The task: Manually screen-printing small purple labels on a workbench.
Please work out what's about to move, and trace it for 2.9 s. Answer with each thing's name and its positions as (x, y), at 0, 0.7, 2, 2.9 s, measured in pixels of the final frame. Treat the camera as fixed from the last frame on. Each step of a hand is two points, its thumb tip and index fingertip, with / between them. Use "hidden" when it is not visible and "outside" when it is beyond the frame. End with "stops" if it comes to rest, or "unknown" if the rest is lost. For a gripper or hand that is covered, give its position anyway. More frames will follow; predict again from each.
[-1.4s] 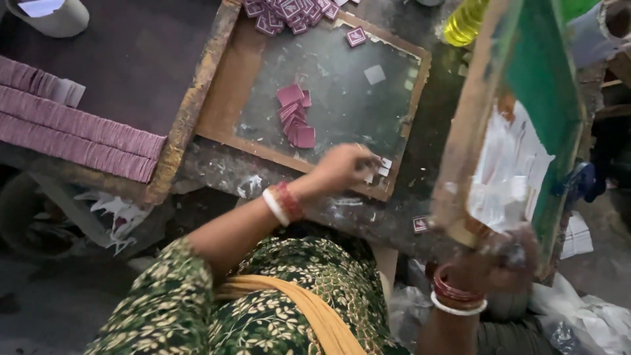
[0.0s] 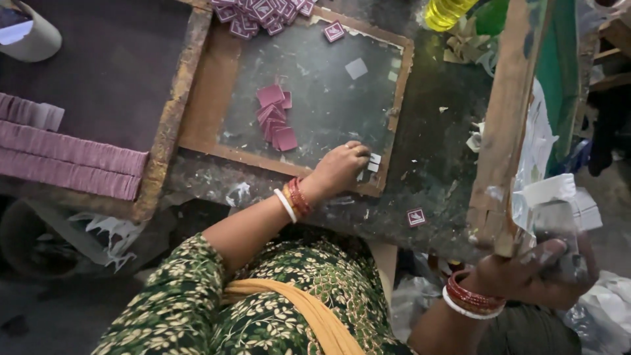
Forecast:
wooden screen-printing frame with green mesh: (527, 123) (445, 131) (532, 117) (529, 126)
small ink-covered squeegee: (552, 212) (383, 192) (559, 211) (553, 214)
left hand: (361, 175)/(366, 165) (334, 196)/(322, 186) (342, 114)/(338, 112) (357, 172)/(361, 167)
right hand: (558, 243)/(578, 235) (384, 192)/(384, 177) (565, 253)/(578, 241) (560, 251)/(577, 239)

